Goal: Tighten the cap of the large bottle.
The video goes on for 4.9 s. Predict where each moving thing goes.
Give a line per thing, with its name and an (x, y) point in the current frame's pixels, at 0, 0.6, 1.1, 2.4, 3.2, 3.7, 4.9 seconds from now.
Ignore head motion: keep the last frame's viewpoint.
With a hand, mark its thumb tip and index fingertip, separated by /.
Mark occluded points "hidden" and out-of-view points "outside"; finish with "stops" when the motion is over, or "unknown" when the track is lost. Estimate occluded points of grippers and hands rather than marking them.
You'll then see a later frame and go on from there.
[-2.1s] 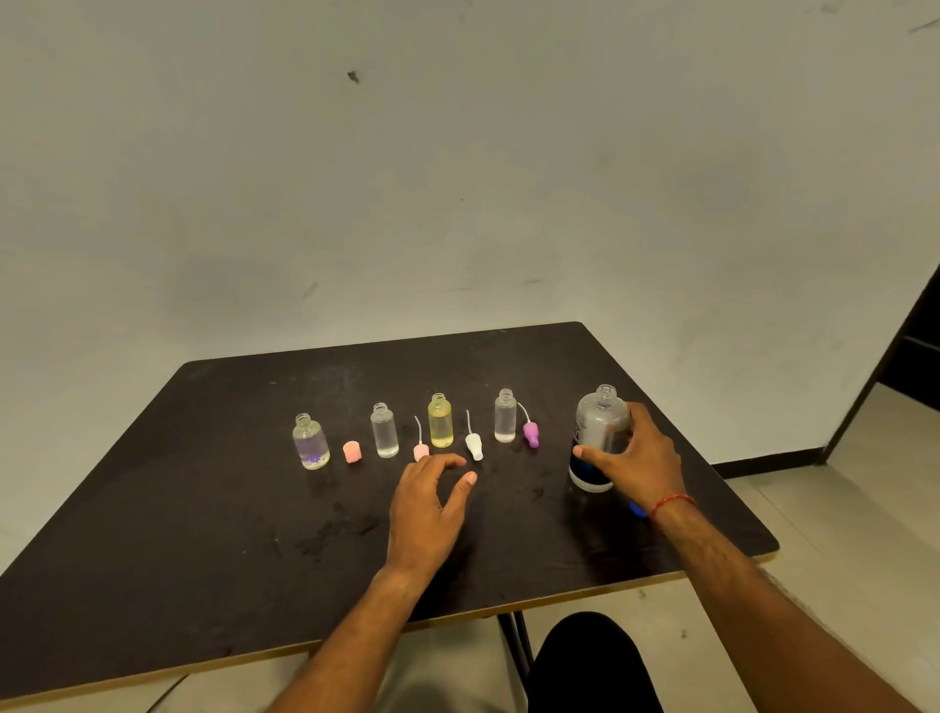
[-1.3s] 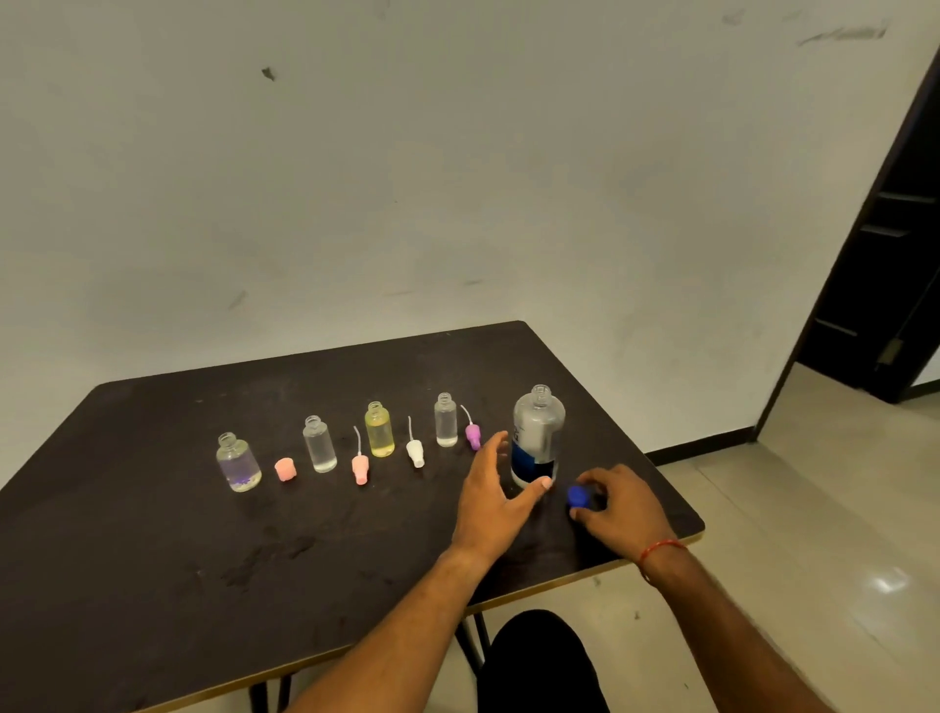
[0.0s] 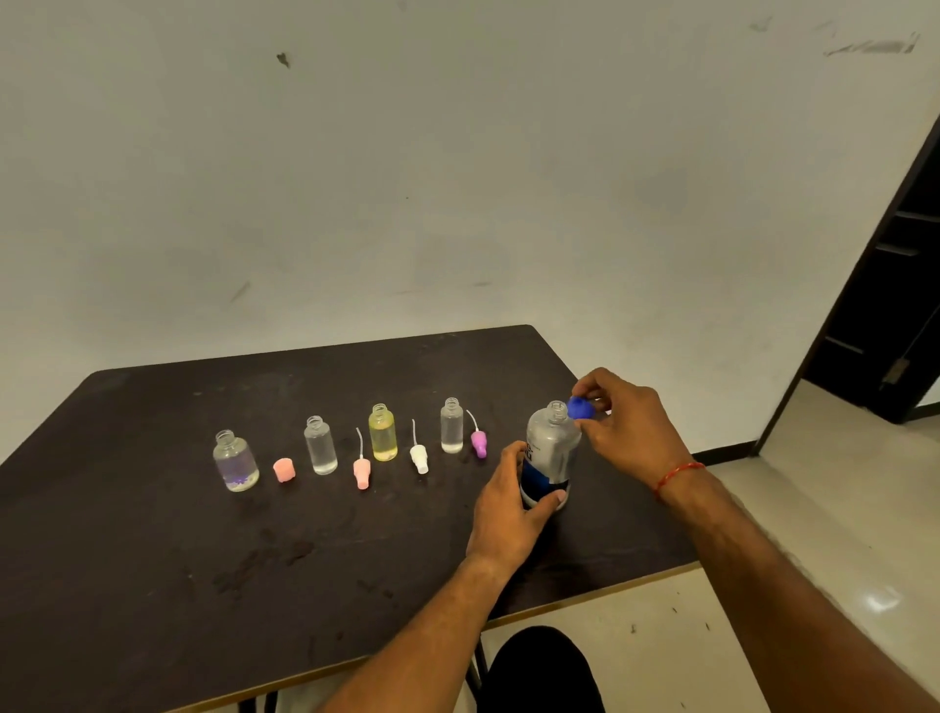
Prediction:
blue bottle cap: (582, 407) (556, 402) stops
right hand: (578, 422)/(575, 396) (550, 414)/(547, 393) (549, 409)/(563, 368) (555, 411)/(551, 388) (543, 409)/(563, 394) stops

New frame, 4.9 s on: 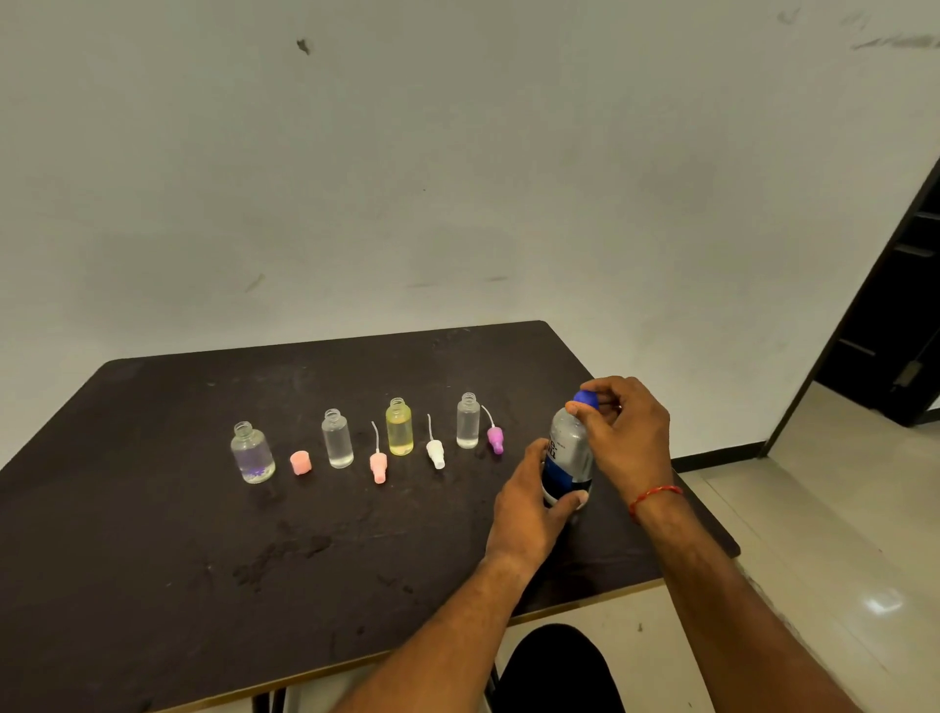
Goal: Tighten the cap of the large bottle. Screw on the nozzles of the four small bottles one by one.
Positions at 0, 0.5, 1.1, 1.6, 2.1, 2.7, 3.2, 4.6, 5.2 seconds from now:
left hand: (586, 495)/(557, 442) (586, 492)/(554, 439) (585, 491)/(550, 437) (587, 493)/(556, 439) (586, 492)/(557, 438) (587, 493)/(558, 440) (584, 491)/(554, 437) (577, 486)/(529, 431) (461, 435)/(447, 414)
right hand: (572, 402)/(583, 386) (574, 403)/(580, 386) (566, 405)/(590, 393) (560, 405)/(581, 390) (568, 402)/(583, 386) (563, 404)/(587, 380) (563, 406)/(592, 389) (571, 419)/(606, 389) (485, 445)/(491, 425)

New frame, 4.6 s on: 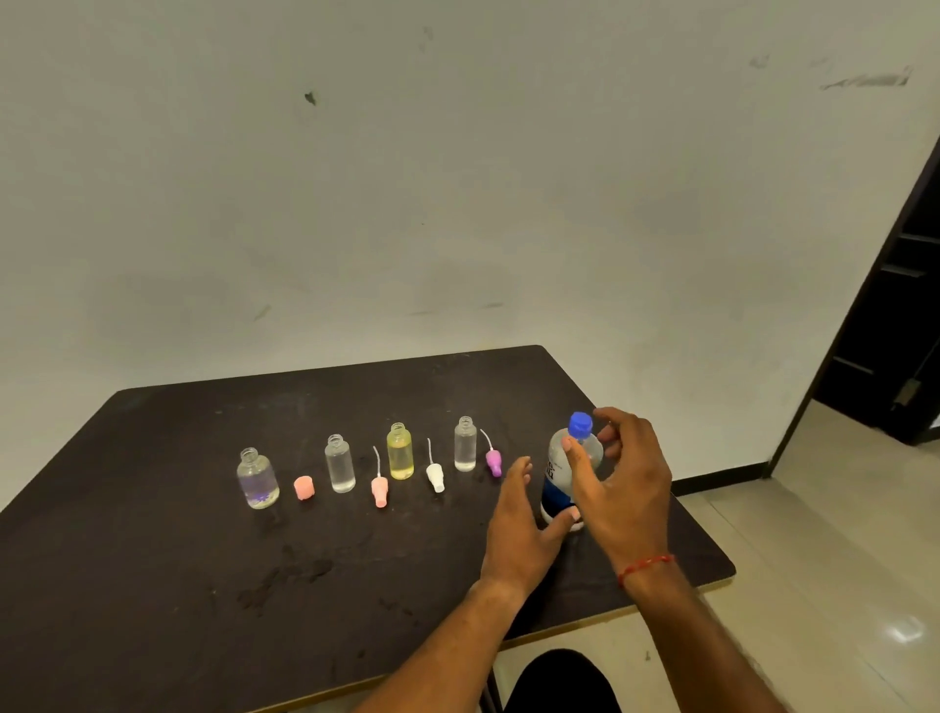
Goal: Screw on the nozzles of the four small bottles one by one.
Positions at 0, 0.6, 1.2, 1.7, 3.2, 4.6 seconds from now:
small clear bottle: (466, 445) (466, 445) (466, 445) (469, 445) (449, 509) (446, 515)
purple spray nozzle: (493, 462) (493, 462) (489, 451) (493, 432) (469, 462) (457, 476)
left hand: (575, 510)/(527, 456) (461, 461)/(446, 440) (478, 446)/(462, 428) (482, 442)/(480, 448) (469, 505)/(452, 477) (466, 511)/(452, 478)
right hand: (565, 444)/(598, 415) (484, 471)/(489, 451) (490, 452)/(495, 451) (490, 432)/(495, 426) (468, 483)/(452, 457) (446, 491)/(456, 452)

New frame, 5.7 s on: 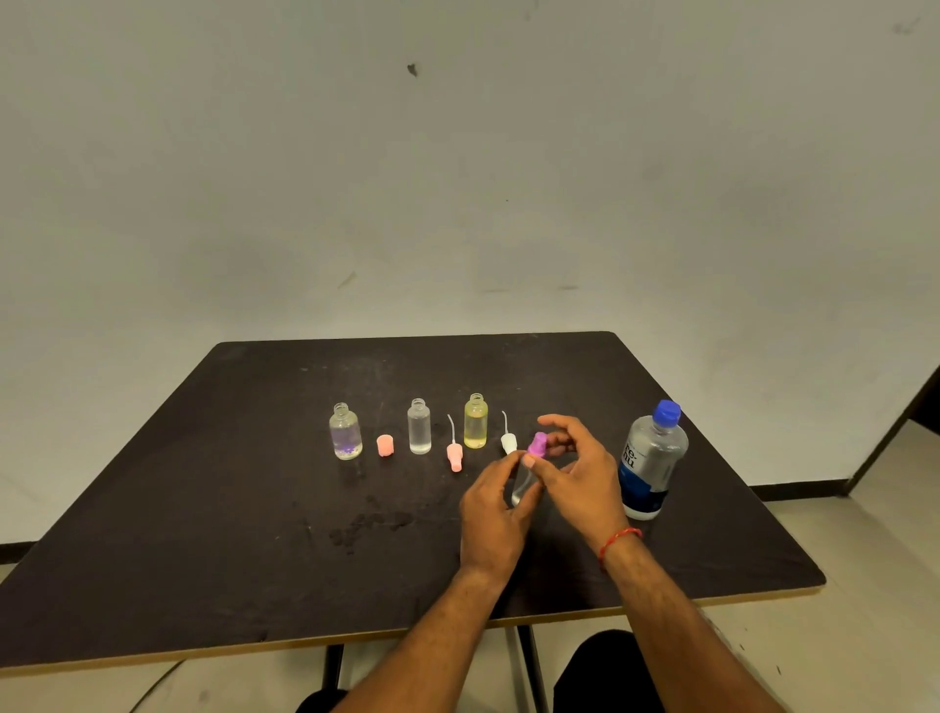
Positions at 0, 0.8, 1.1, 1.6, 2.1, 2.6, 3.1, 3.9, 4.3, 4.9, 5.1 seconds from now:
small clear bottle: (521, 481) (523, 480) (526, 481) (525, 485) (519, 489) (523, 484) (536, 460) (541, 422) (542, 410) stops
purple spray nozzle: (538, 444) (536, 445) (537, 446) (540, 448) (538, 450) (538, 448) (546, 427) (550, 393) stops
left hand: (543, 479)/(533, 447) (542, 479)/(529, 447) (545, 482)/(529, 449) (546, 480)/(542, 446) (536, 484)/(543, 469) (540, 484)/(540, 457) (546, 485)/(524, 440) (533, 476)/(518, 454) (517, 466)/(513, 451) (484, 412)/(450, 391) (488, 414)/(472, 402)
right hand: (526, 458)/(538, 419) (529, 461)/(527, 421) (528, 461)/(527, 431) (530, 462)/(530, 443) (530, 459)/(529, 446) (525, 458)/(536, 426) (538, 441)/(544, 424) (545, 402)/(550, 395) (538, 414)/(552, 396) (505, 447)/(512, 448) (509, 442)/(514, 436)

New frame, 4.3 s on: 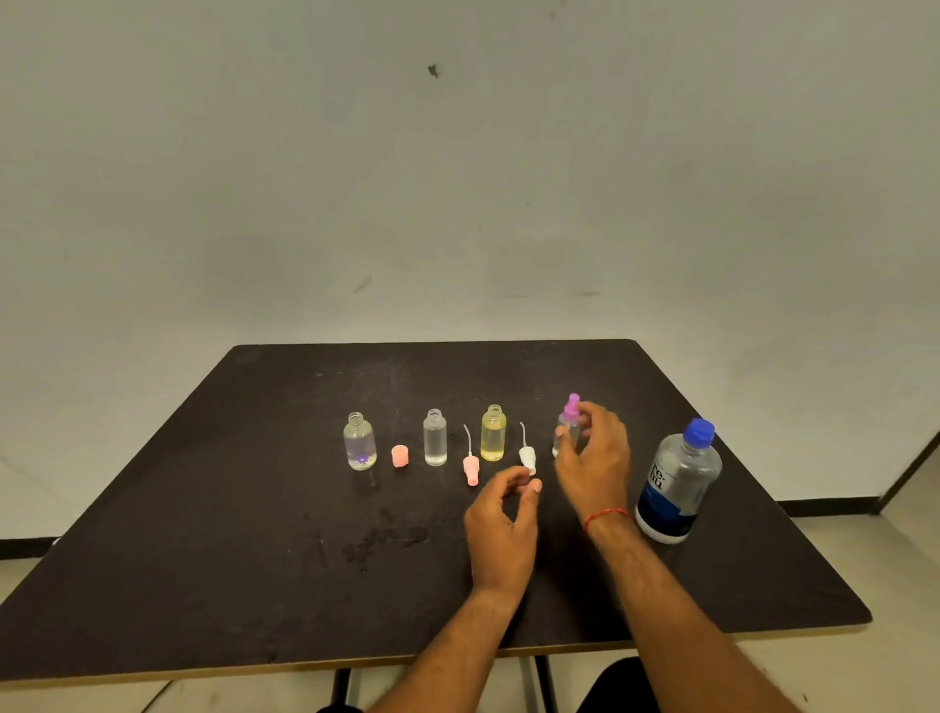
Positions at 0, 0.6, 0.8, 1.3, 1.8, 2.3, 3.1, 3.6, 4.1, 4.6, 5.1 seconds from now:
small bottle of yellow liquid: (492, 434) (492, 434) (494, 423) (502, 428) (506, 449) (526, 481) (515, 495) stops
white spray nozzle: (527, 457) (528, 455) (536, 446) (568, 406) (564, 426) (535, 444) (526, 455) stops
left hand: (537, 483)/(533, 467) (502, 424)/(467, 401) (506, 426)/(489, 413) (517, 430)/(507, 415) (522, 451)/(508, 427) (543, 478)/(533, 450) (534, 493)/(529, 467) (532, 491)/(527, 461) (534, 491)/(531, 457) stops
right hand: (559, 428)/(573, 410) (523, 460)/(530, 462) (528, 455)/(532, 449) (555, 414)/(564, 396) (551, 434)/(555, 418) (530, 450)/(527, 434) (509, 470)/(521, 439) (509, 470)/(521, 435) (513, 471)/(517, 436) (524, 467)/(527, 431) (524, 467)/(512, 442)

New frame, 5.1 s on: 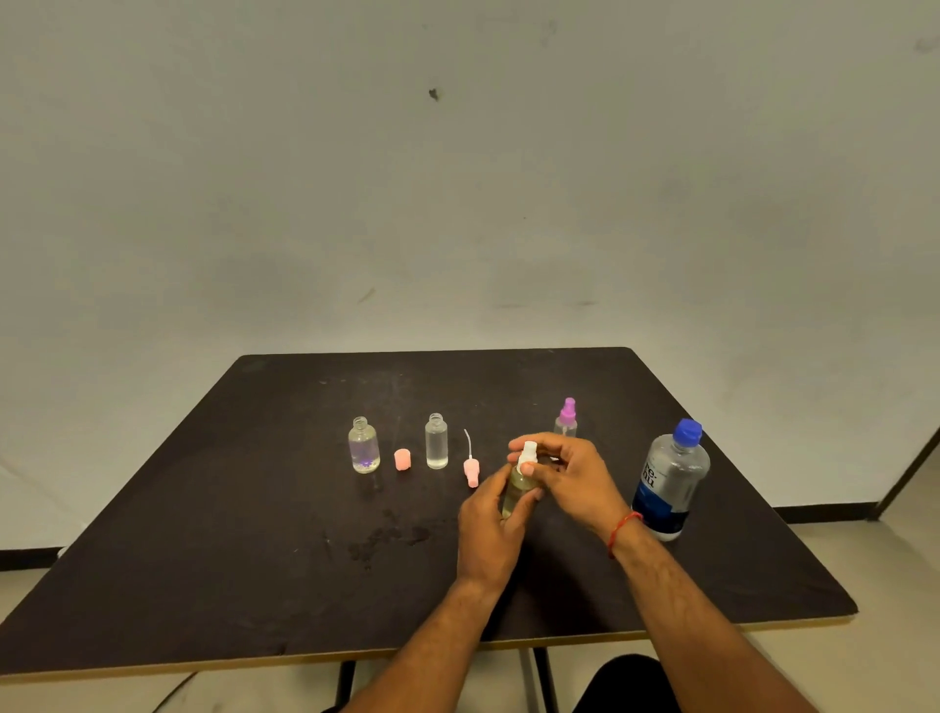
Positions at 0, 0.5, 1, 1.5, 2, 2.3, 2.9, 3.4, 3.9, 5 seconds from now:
small bottle of yellow liquid: (517, 490) (514, 490) (513, 493) (507, 491) (509, 485) (519, 461) (505, 440) stops
white spray nozzle: (527, 454) (522, 452) (519, 454) (516, 453) (519, 446) (528, 424) (509, 407) stops
pink spray nozzle: (472, 470) (472, 470) (472, 470) (472, 470) (472, 470) (472, 470) (472, 470) (472, 470) (470, 467) (513, 406)
left hand: (538, 488)/(532, 461) (532, 489)/(525, 457) (531, 493)/(535, 472) (524, 492)/(531, 477) (527, 488)/(514, 454) (519, 483)/(499, 456) (501, 477)/(501, 466) (497, 475)/(501, 466) (438, 443)/(420, 425) (459, 443)/(449, 426)
right hand: (523, 468)/(511, 444) (516, 468)/(508, 443) (513, 471)/(511, 449) (509, 467)/(514, 440) (513, 460)/(517, 438) (522, 437)/(529, 419) (504, 421)/(514, 403) (506, 425)/(520, 401) (456, 469)/(475, 465) (497, 414)/(503, 395)

